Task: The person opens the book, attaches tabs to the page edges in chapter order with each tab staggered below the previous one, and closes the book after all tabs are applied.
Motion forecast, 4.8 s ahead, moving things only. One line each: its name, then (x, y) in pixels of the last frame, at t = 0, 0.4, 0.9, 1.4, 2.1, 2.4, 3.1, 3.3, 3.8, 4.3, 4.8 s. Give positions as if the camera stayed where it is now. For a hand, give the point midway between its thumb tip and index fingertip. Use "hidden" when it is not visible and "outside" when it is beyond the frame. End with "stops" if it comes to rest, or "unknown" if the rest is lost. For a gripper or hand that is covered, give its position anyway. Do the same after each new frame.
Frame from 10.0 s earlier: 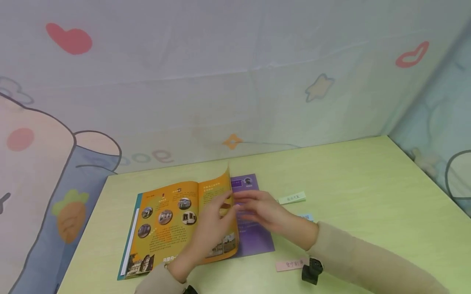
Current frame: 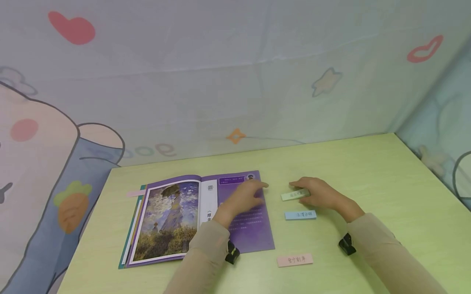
green sticky tab pad: (295, 195) (295, 194) (295, 194) (293, 193) (290, 192) (288, 193) (287, 206) (288, 210) (288, 221) stops
left hand: (263, 190) (275, 191) (283, 192) (282, 193) (277, 193) (275, 195) (272, 209) (273, 214) (274, 224) stops
right hand: (290, 190) (291, 191) (291, 192) (289, 193) (286, 192) (284, 194) (281, 205) (282, 211) (283, 221) (284, 216) (287, 217)

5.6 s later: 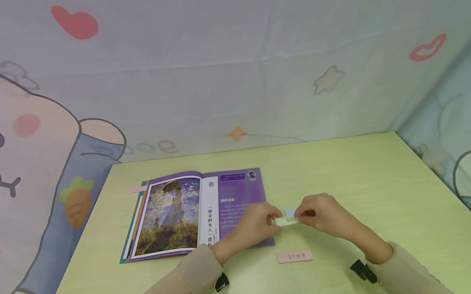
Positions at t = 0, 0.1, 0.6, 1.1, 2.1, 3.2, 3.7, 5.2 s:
green sticky tab pad: (290, 220) (290, 220) (290, 221) (291, 222) (295, 222) (297, 238) stops
single green sticky tab: hidden hidden hidden (289, 219) (295, 212) (288, 204) (277, 186) (271, 187)
left hand: (278, 219) (278, 219) (279, 219) (279, 219) (281, 223) (283, 234) (270, 213) (259, 193)
right hand: (291, 216) (292, 216) (292, 218) (293, 218) (297, 207) (291, 200) (280, 183) (271, 182)

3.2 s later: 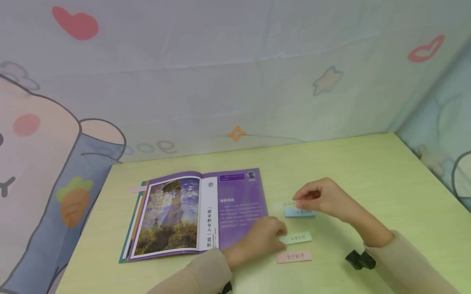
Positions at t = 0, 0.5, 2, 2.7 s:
single green sticky tab: (287, 204) (276, 187) (270, 188) (271, 188)
left hand: (282, 234) (269, 213) (258, 193) (262, 194)
right hand: (290, 200) (279, 183) (270, 183) (271, 183)

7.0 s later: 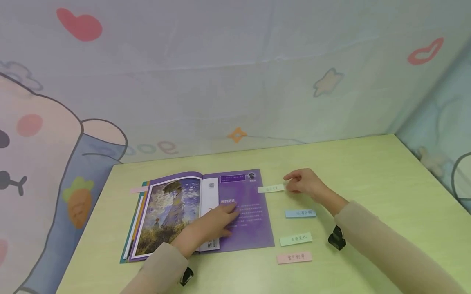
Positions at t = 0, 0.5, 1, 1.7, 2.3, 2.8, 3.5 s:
single green sticky tab: (272, 188) (272, 188) (272, 188) (272, 188) (268, 182) (260, 179) (233, 172)
left hand: (235, 218) (232, 226) (233, 230) (234, 229) (255, 213) (263, 199) (235, 201)
right hand: (281, 181) (274, 198) (266, 204) (263, 203) (262, 199) (259, 196) (246, 199)

